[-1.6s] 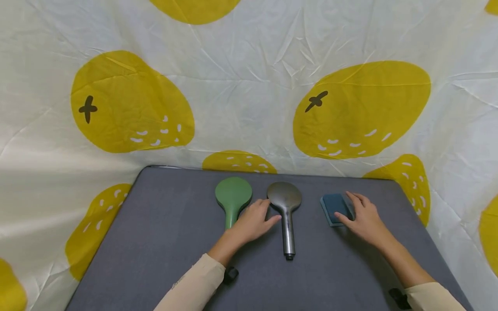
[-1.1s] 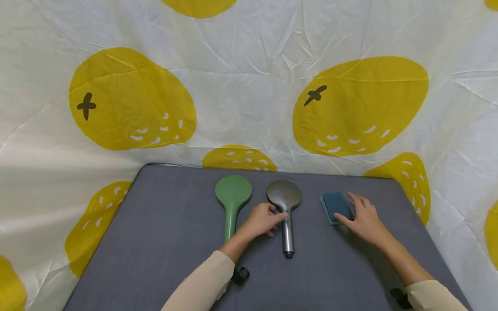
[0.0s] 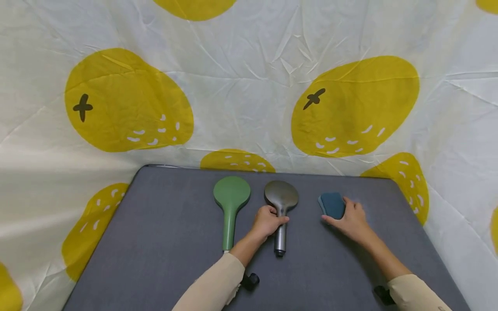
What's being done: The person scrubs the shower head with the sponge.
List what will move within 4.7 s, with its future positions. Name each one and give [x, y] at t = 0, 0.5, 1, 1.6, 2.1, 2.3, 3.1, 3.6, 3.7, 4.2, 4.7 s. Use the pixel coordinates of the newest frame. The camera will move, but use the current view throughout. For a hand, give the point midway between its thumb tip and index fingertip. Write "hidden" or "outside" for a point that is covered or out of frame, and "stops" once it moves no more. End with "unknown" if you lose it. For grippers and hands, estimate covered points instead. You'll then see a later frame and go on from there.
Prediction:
silver shower head: [281, 204] [280, 204] [279, 203] [277, 195] [277, 186] stops
blue sponge: [331, 205] [331, 205] [332, 204] [334, 202] [328, 194] [321, 189] [287, 189] [279, 190] [277, 189] [282, 162] [283, 150]
left hand: [288, 217] [290, 219] [288, 217] [286, 214] [285, 211] stops
right hand: [341, 208] [341, 210] [342, 209] [343, 206] [338, 197] [331, 195] [300, 196] [289, 199] [288, 196] [291, 168] [290, 157]

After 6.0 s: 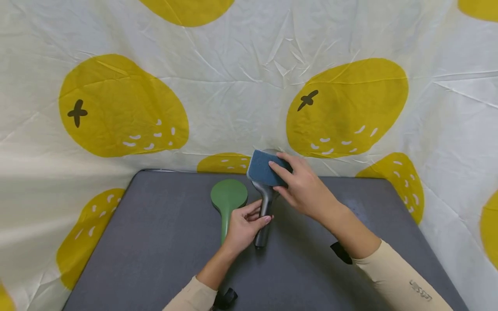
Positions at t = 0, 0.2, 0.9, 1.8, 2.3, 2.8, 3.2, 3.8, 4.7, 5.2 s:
silver shower head: [268, 186] [268, 185] [267, 186] [267, 184] [268, 184] [258, 180] [257, 178] [262, 178] [259, 175] [263, 180]
blue sponge: [267, 169] [273, 157] [267, 178] [283, 165] [288, 151] [266, 186] [264, 188] [285, 146] [268, 189] [285, 171]
left hand: [274, 210] [272, 210] [271, 210] [273, 208] [271, 209] [266, 204] [263, 203] [265, 202] [264, 198] [268, 202]
right hand: [278, 178] [281, 165] [278, 186] [291, 172] [297, 159] [274, 196] [272, 197] [293, 153] [275, 199] [292, 181]

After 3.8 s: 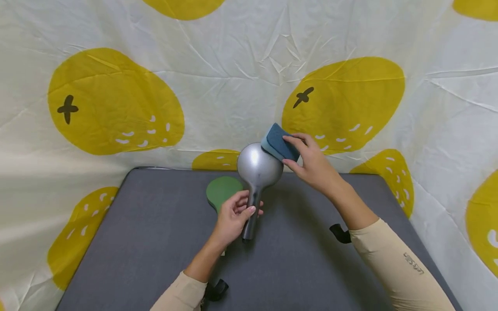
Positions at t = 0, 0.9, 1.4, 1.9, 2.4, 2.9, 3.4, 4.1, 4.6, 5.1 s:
silver shower head: [258, 176] [255, 173] [258, 178] [258, 181] [262, 179] [262, 186] [267, 190] [272, 185] [270, 183] [267, 185]
blue sponge: [281, 144] [263, 187] [281, 169] [267, 173] [256, 189] [269, 170] [286, 150] [264, 177] [263, 184] [271, 167]
left hand: [261, 200] [260, 196] [263, 200] [265, 203] [268, 205] [270, 209] [271, 213] [275, 204] [271, 203] [269, 204]
right hand: [288, 151] [271, 197] [288, 179] [276, 183] [266, 199] [278, 179] [294, 160] [272, 187] [272, 194] [278, 176]

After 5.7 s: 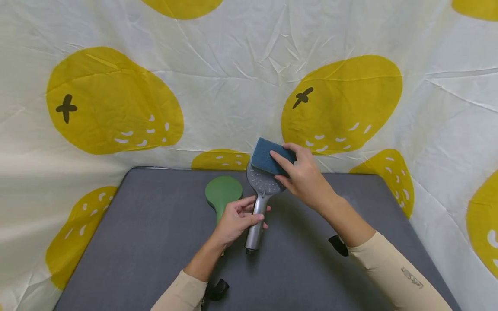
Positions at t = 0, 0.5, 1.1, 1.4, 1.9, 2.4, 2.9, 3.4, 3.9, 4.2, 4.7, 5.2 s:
silver shower head: [265, 184] [264, 180] [256, 179] [254, 179] [254, 180] [255, 181] [254, 181] [250, 177] [251, 176] [253, 180] [250, 179] [250, 176]
blue sponge: [272, 158] [264, 175] [269, 167] [271, 159] [265, 159] [254, 184] [278, 151] [270, 170] [268, 183] [284, 162] [276, 169] [267, 184]
left hand: [268, 206] [268, 203] [265, 201] [262, 201] [263, 202] [262, 203] [259, 203] [257, 198] [257, 198] [259, 201] [258, 200] [258, 197]
right hand: [278, 167] [271, 187] [276, 177] [278, 167] [272, 168] [262, 193] [283, 160] [277, 179] [276, 191] [290, 172] [283, 180] [274, 193]

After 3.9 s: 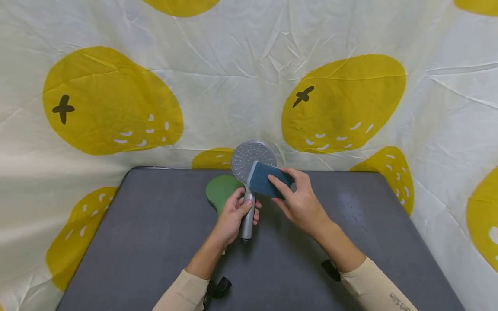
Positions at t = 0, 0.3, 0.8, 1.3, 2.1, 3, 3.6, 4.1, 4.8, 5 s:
blue sponge: [268, 181] [284, 160] [276, 167] [267, 182] [280, 162] [277, 170] [280, 166] [282, 163] [290, 162] [290, 161]
left hand: [258, 196] [260, 199] [259, 198] [259, 195] [263, 199] [263, 198] [260, 192] [254, 192] [251, 187] [249, 187]
right hand: [277, 188] [291, 169] [284, 178] [275, 191] [288, 172] [286, 178] [288, 178] [293, 173] [300, 168] [301, 166]

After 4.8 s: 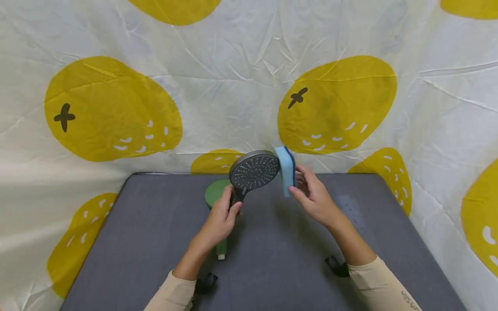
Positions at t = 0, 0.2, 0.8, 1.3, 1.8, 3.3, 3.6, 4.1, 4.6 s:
silver shower head: [251, 178] [251, 179] [252, 182] [253, 184] [260, 178] [266, 179] [266, 177] [271, 173] [269, 181]
blue sponge: [286, 170] [286, 169] [283, 163] [271, 171] [285, 159] [284, 156] [269, 174] [268, 179] [287, 155]
left hand: [246, 196] [245, 195] [244, 197] [248, 197] [249, 197] [258, 199] [259, 199] [265, 199] [264, 203]
right hand: [296, 177] [298, 174] [292, 171] [278, 180] [289, 168] [289, 164] [276, 180] [275, 188] [292, 165]

